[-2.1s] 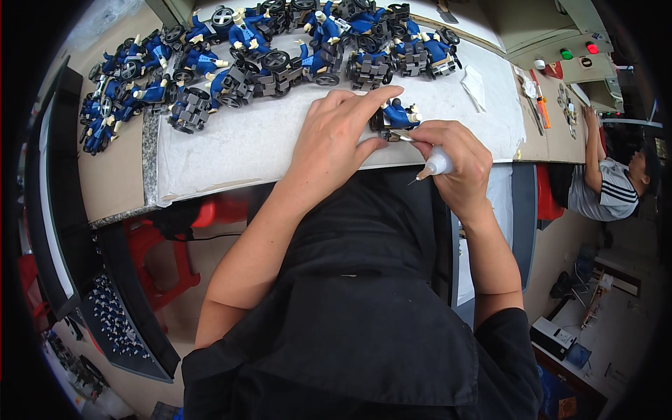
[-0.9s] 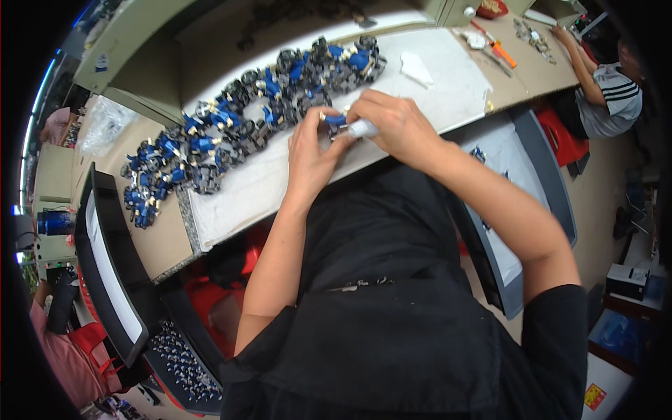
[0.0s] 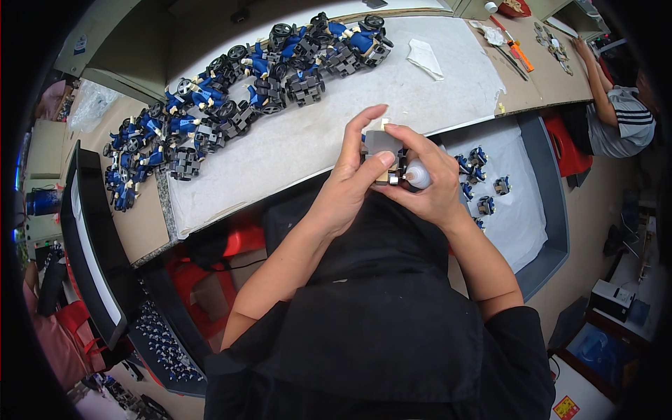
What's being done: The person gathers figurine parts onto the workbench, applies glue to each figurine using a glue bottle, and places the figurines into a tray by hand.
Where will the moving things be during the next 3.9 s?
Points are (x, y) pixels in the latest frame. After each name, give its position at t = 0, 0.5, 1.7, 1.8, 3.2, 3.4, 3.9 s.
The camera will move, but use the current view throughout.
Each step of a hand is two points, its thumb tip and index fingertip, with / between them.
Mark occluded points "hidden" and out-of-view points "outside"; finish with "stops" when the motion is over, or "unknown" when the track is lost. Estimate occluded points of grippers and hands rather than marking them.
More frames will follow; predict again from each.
needle-tip glue bottle: (417, 174) (439, 194) (522, 210) (525, 219) (466, 159) (465, 163) (469, 184)
blue wheelchair figurine: (382, 160) (385, 208) (508, 193) (514, 209) (501, 205) stops
gray and tan backrest piece: (382, 149) (401, 203) hidden hidden hidden hidden hidden
left hand: (390, 152)/(371, 106) (379, 236)/(397, 182) (384, 234)/(406, 188) (367, 203)/(381, 168) (381, 128)/(396, 70) (376, 116)/(393, 67) (383, 141)/(384, 98)
right hand: (379, 183)/(390, 128) (403, 218)/(412, 168) (503, 201)/(511, 195) (512, 213)/(521, 209) (453, 166)/(468, 142) (455, 169)/(466, 144) (449, 189)/(476, 175)

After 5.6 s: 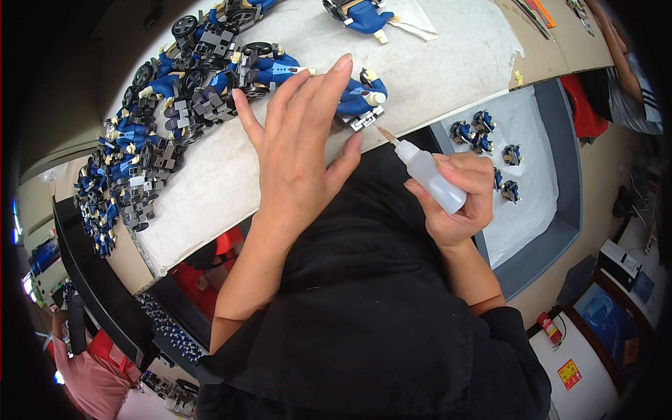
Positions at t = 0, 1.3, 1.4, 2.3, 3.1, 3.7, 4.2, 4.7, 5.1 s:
needle-tip glue bottle: (432, 177) (433, 182) (433, 182) (442, 174) outside (498, 8) (455, 155) (433, 162) (427, 165)
blue wheelchair figurine: (359, 101) (360, 102) (360, 101) (359, 97) (358, 100) (359, 92) (367, 101) (370, 98) (375, 100)
gray and tan backrest piece: hidden hidden hidden hidden outside outside (400, 127) (388, 124) (384, 124)
left hand: (351, 135)/(342, 59) (348, 135)/(336, 53) (348, 135)/(336, 53) (350, 130)/(331, 48) (350, 133)/(344, 68) (352, 125)/(347, 61) (353, 132)/(352, 78) (357, 130)/(356, 80) (359, 128)/(358, 80)
right hand: (396, 185)/(437, 166) (399, 192)/(438, 173) (401, 190)/(438, 170) (407, 182)/(449, 164) outside outside (418, 132)/(417, 123) (411, 135)/(395, 118) (412, 134)/(392, 119)

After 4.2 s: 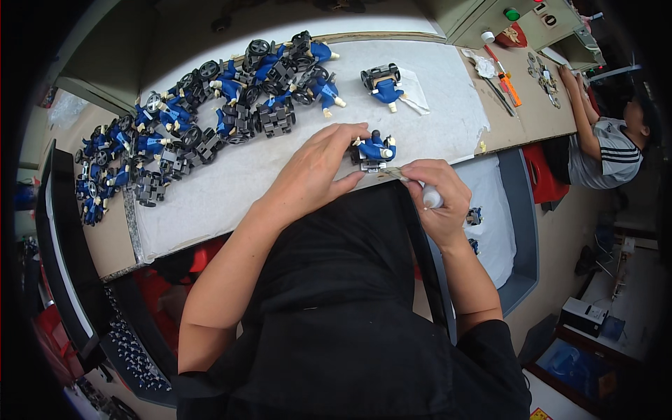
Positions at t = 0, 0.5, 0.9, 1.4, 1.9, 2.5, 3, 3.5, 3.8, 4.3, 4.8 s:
needle-tip glue bottle: (430, 196) (415, 199) (410, 202) (409, 194) (402, 166) (406, 172) (412, 208) (411, 224) (404, 244) (390, 262) (405, 261)
blue wheelchair figurine: (373, 151) (376, 149) (379, 151) (380, 149) (372, 141) (371, 147) (387, 189) (383, 207) (376, 224) (366, 241) (377, 241)
gray and tan backrest piece: (394, 173) (386, 170) (383, 169) (383, 165) (378, 157) (382, 166) (385, 175) (384, 197) (377, 217) (367, 239) (386, 232)
left hand: (357, 174)/(368, 132) (360, 173)/(370, 134) (361, 171)/(371, 134) (363, 171)/(372, 135) (369, 159)/(367, 128) (376, 158)/(368, 135) (381, 179)/(393, 168) (383, 210)/(385, 189) (383, 230)/(387, 204) (379, 249)/(382, 228) (365, 267)/(378, 206)
right hand: (405, 179)/(407, 171) (400, 181)/(394, 164) (401, 180)/(391, 165) (400, 174)/(394, 161) (396, 161)/(392, 153) (387, 174)/(391, 143) (375, 210)/(397, 156) (376, 227)/(395, 178) (377, 245)/(386, 199) (362, 262)/(371, 225) (367, 266)/(395, 211)

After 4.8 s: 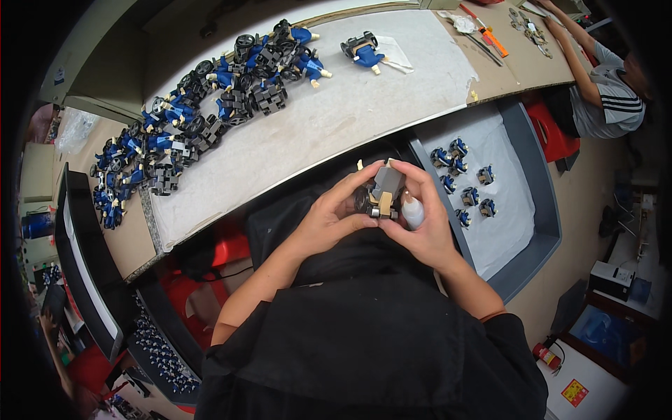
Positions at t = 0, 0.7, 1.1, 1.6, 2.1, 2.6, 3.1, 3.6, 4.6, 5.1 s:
needle-tip glue bottle: (413, 212) (404, 229) (404, 235) (413, 223) (411, 223) (414, 213) (416, 201) (480, 215) (461, 162) (439, 147)
blue wheelchair figurine: (381, 195) (369, 245) (371, 250) (374, 212) (374, 213) (368, 203) (375, 218) (452, 197) (483, 228) (483, 228)
blue wheelchair figurine: (363, 51) (363, 51) (363, 51) (363, 51) (363, 51) (363, 51) (363, 51) (363, 51) (352, 92) (328, 121)
gray and tan backrest piece: (388, 186) (384, 239) (384, 243) (382, 203) (381, 205) (373, 193) (390, 210) hidden hidden hidden
left hand: (374, 224)/(376, 161) (359, 268)/(387, 226) (361, 269)/(385, 233) (370, 239)/(366, 174) (377, 240)/(377, 179) (369, 228)/(357, 169) (372, 243)/(386, 199) (372, 233)/(382, 175) (366, 110)/(346, 66) (338, 153)/(322, 94)
right hand: (375, 223)/(393, 164) (376, 257)/(382, 234) (374, 259)/(383, 238) (377, 239)/(389, 181) (384, 232)/(386, 182) (382, 233)/(389, 172) (385, 226)/(387, 194) (455, 208)/(465, 194) (442, 154)/(459, 133) (431, 155)/(435, 128)

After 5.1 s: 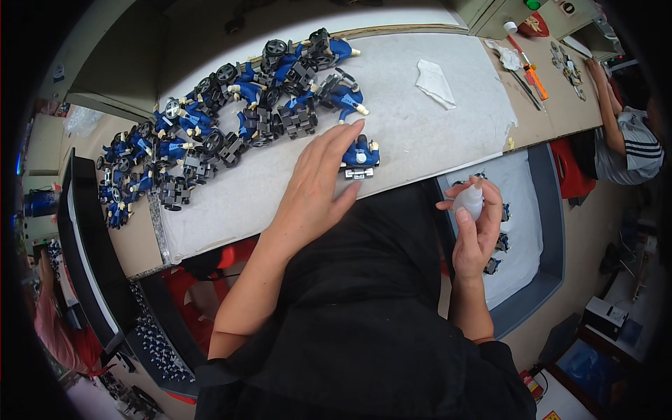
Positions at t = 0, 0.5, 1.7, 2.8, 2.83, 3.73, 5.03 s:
needle-tip glue bottle: (468, 202) (446, 230) (406, 222) (407, 225) (407, 225) (410, 221) (451, 119)
blue wheelchair figurine: (359, 156) (354, 159) (357, 159) (358, 158) (359, 158) (355, 156) (341, 160)
left hand: (363, 190)/(357, 126) (348, 186)/(344, 138) (348, 186)/(356, 144) (349, 187)/(354, 137) (348, 186)/(352, 136) (345, 186)/(342, 130) (341, 190)/(332, 129)
right hand: (459, 208)/(469, 180) (424, 232)/(459, 221) (380, 231)/(413, 217) (381, 235)/(414, 220) (381, 235)/(414, 220) (386, 229)/(417, 214) (428, 128)/(442, 104)

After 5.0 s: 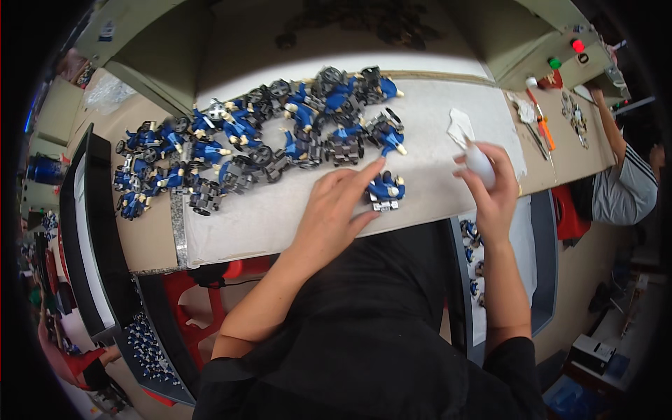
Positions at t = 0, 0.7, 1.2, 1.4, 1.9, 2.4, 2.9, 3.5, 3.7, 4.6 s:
needle-tip glue bottle: (479, 166) (298, 30) (474, 221) (440, 224) (426, 226) (420, 206) (398, 184) (471, 218) (458, 223) (451, 253)
blue wheelchair figurine: (384, 191) (396, 191) (390, 186) (392, 183) (392, 184) (386, 181) (377, 165) (408, 226) (405, 242) (408, 273)
gray and tan backrest piece: hidden hidden (428, 203) (403, 202) (396, 202) hidden hidden (421, 221) (416, 233) (423, 269)
left hand: (374, 217)/(379, 161) (381, 217)/(392, 163) (379, 206)/(392, 156) (381, 206)/(394, 155) (381, 204)/(396, 158) (383, 199)/(389, 158) (384, 186)/(380, 162) (398, 250)/(395, 170) (392, 260)/(407, 203) (395, 295)/(412, 257)
right hand: (458, 172)/(474, 153) (302, 36)/(306, 28) (439, 207)/(445, 199) (416, 206)/(417, 199) (409, 205)/(409, 201) (412, 195)/(407, 192) (406, 185)/(391, 172) (431, 220)/(446, 201) (424, 244)/(422, 213) (418, 287)/(424, 258)

